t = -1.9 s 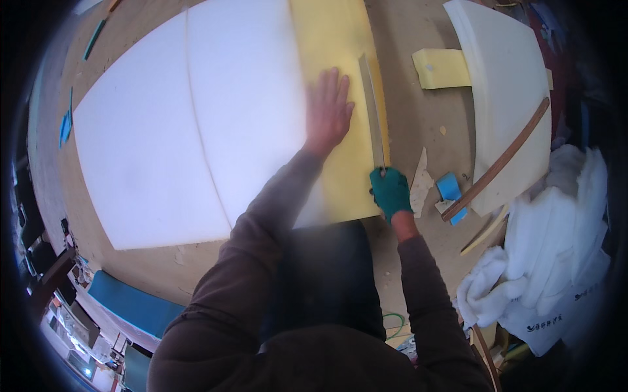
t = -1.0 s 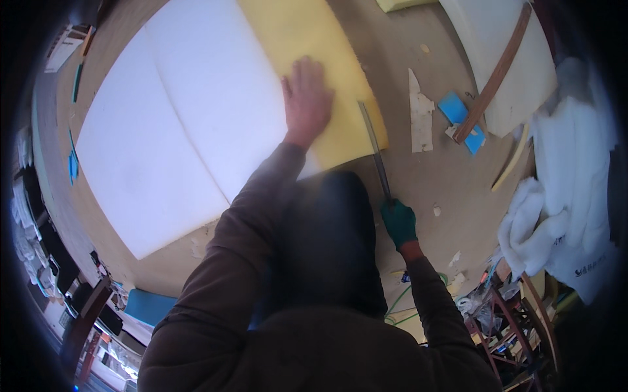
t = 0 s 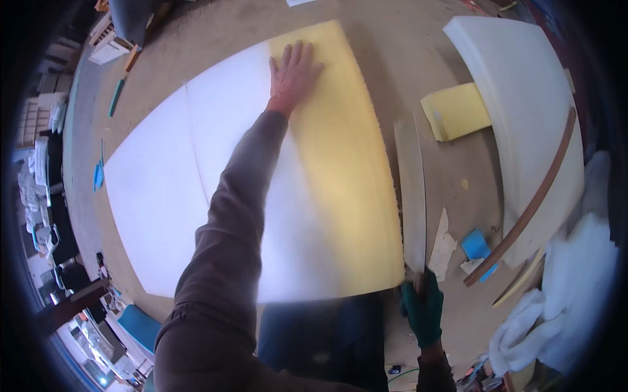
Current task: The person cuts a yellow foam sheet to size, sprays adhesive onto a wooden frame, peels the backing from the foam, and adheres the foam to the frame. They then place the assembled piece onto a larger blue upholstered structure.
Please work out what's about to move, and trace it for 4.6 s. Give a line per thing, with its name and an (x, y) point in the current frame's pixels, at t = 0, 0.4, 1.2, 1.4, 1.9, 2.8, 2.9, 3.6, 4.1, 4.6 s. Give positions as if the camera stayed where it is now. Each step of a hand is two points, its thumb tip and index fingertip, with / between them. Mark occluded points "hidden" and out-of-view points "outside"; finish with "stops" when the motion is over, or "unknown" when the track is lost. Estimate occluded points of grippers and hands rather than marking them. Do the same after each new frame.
long broad-bladed knife: (413, 206) (316, 44) (268, 36) (272, 23) (268, 16) (240, 22) (201, 30) (180, 59) (117, 131) (253, 167)
left hand: (320, 66)/(307, 43) (321, 71)/(307, 52) (323, 71)/(308, 52) (323, 71)/(308, 51) (324, 71)/(308, 52) (325, 72)/(310, 51) (326, 72)/(310, 52) (332, 93)/(322, 70) (336, 101)/(326, 78) (349, 151)/(337, 123)
right hand: (405, 282)/(413, 264) (369, 135)/(369, 122) (363, 124)/(366, 117) (351, 97)/(356, 96) (329, 60)/(340, 69) (334, 70)/(344, 80) (344, 89)/(353, 102) (365, 124)/(371, 123) (378, 151)/(382, 153) (389, 196)/(393, 196)

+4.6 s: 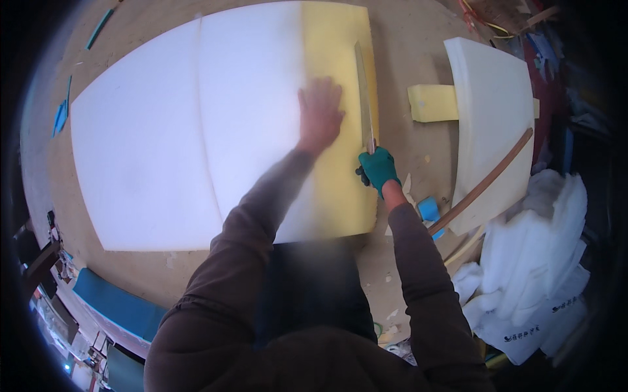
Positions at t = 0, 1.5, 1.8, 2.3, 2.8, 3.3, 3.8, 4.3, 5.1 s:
large white foam slab with yellow edge: (231, 122) (231, 122) (231, 122) (202, 139) (106, 111) (86, 83) (175, 45) (218, 53) (218, 53)
long broad-bladed knife: (365, 101) (392, 287) (370, 361) (370, 361) (370, 361) (370, 361) (370, 361) (384, 289) (388, 252)
left hand: (341, 112)/(337, 87) (227, 209)/(222, 202) (188, 232)/(197, 230) (142, 248)/(139, 233) unknown
right hand: (363, 156)/(366, 157) (369, 302)/(377, 299) (377, 178)/(383, 170) (391, 177)/(389, 164) (298, 212)/(290, 202) (412, 97)/(399, 73) (501, 112)/(471, 70) (382, 163)/(379, 152) (373, 275)/(376, 274)

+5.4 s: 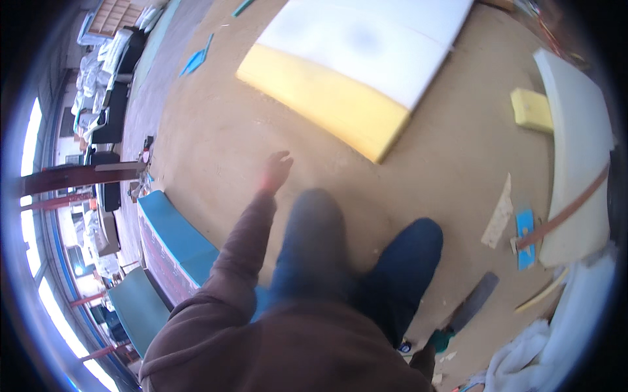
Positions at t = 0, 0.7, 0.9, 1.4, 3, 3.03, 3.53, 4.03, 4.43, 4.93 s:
long broad-bladed knife: (470, 306) (396, 61) (295, 61) (262, 76) (305, 96) (309, 98) (345, 121) (383, 148) (430, 187) (464, 302)
narrow yellow foam strip: hidden (318, 115) (313, 110) (307, 101) (311, 111) (311, 112) (313, 113) (320, 118) (312, 132) (285, 137)
left hand: (290, 158)/(287, 151) (266, 86)/(255, 86) (268, 93)/(257, 92) (269, 90)/(259, 92) (289, 97)/(273, 91) (288, 97)/(272, 91) (306, 104)/(288, 101) (314, 110)/(292, 105) (301, 124)/(279, 118) (263, 138)/(251, 126)
right hand: (444, 330)/(449, 329) (393, 129)/(397, 125) (313, 89)/(320, 86) (275, 88)/(286, 87) (333, 115)/(344, 114) (337, 118)/(347, 117) (375, 146)/(385, 144) (419, 176)/(424, 173) (458, 219)/(462, 217) (453, 347)/(455, 348)

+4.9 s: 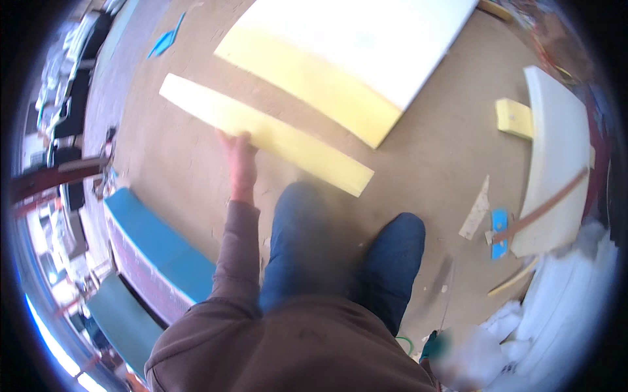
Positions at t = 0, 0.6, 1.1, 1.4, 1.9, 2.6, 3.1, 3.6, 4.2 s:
long broad-bladed knife: (440, 286) (443, 327) stops
narrow yellow foam strip: (267, 132) (353, 90) (366, 90) (341, 102) (348, 103) (339, 93) (388, 67) (573, 257) (598, 198)
long wooden slat: (545, 208) (545, 208) (552, 209) (535, 134) (492, 92) (515, 119) outside outside hidden
left hand: (244, 135)/(229, 120) (357, 116)/(352, 104) (366, 94)/(361, 92) (347, 95)/(346, 102) (367, 110)/(365, 115) (363, 88)/(356, 98) (422, 77)/(394, 58) (518, 330)/(531, 295) (568, 278)/(576, 238)
right hand: (433, 328)/(436, 330) (471, 246)/(477, 249) (486, 220)/(486, 221) (449, 189)/(454, 192) (450, 153)/(450, 161) (456, 137)/(454, 146) outside outside outside

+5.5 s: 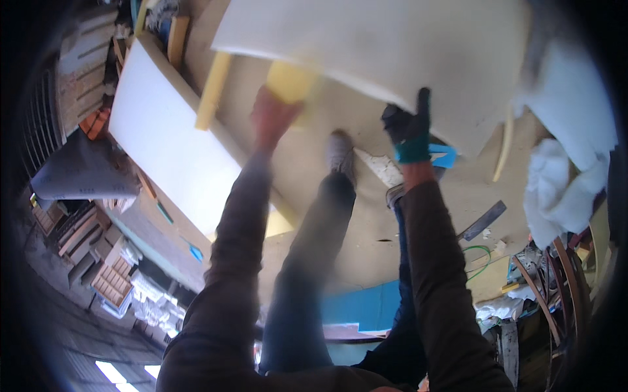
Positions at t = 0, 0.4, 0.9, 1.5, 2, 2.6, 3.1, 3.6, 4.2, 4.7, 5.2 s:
smaller off-white foam sheet: (392, 49) outside hidden outside outside outside outside (555, 291) stops
wide yellow foam offcut: (292, 80) (151, 188) (61, 295) hidden hidden outside outside outside outside (547, 281) (547, 281)
left hand: (301, 105)/(274, 86) (138, 253)/(129, 210) (67, 351)/(62, 317) unknown
right hand: (428, 90)/(398, 89) (385, 204)/(267, 240) unknown

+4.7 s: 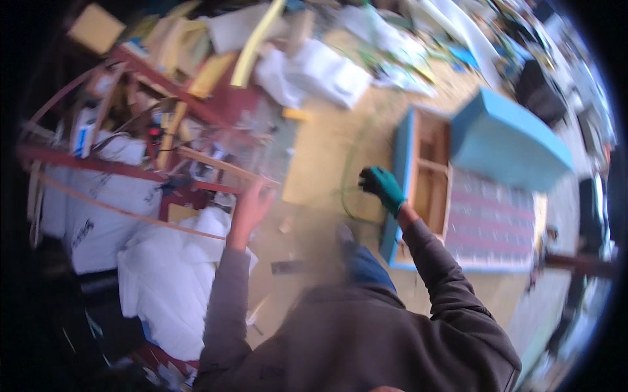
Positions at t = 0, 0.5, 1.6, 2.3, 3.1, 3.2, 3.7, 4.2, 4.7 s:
adhesive spray gun with yellow-lidded cup: (413, 249) (413, 249) (413, 249) (432, 259) (544, 324) (547, 326) (549, 339) (554, 327) (555, 324)
green air hose: (348, 181) (348, 181) (348, 181) (348, 181) (503, 325) (518, 341) (513, 334) (524, 304) (529, 307)
left hand: (268, 194)/(263, 181) (268, 298)/(268, 294) (393, 250)/(397, 237) (425, 266)/(420, 263) (505, 336)/(510, 323) (492, 344)/(498, 333) (431, 285)/(428, 279) (452, 262)/(445, 264) (471, 272)/(463, 276)
right hand: (369, 173)/(363, 173) (400, 307)/(399, 308) (433, 334)/(433, 329) (434, 315)/(444, 304) (542, 331)/(549, 327) (545, 336)/(552, 331) (551, 349)/(552, 346) (557, 333)/(559, 332) (560, 330)/(559, 328)

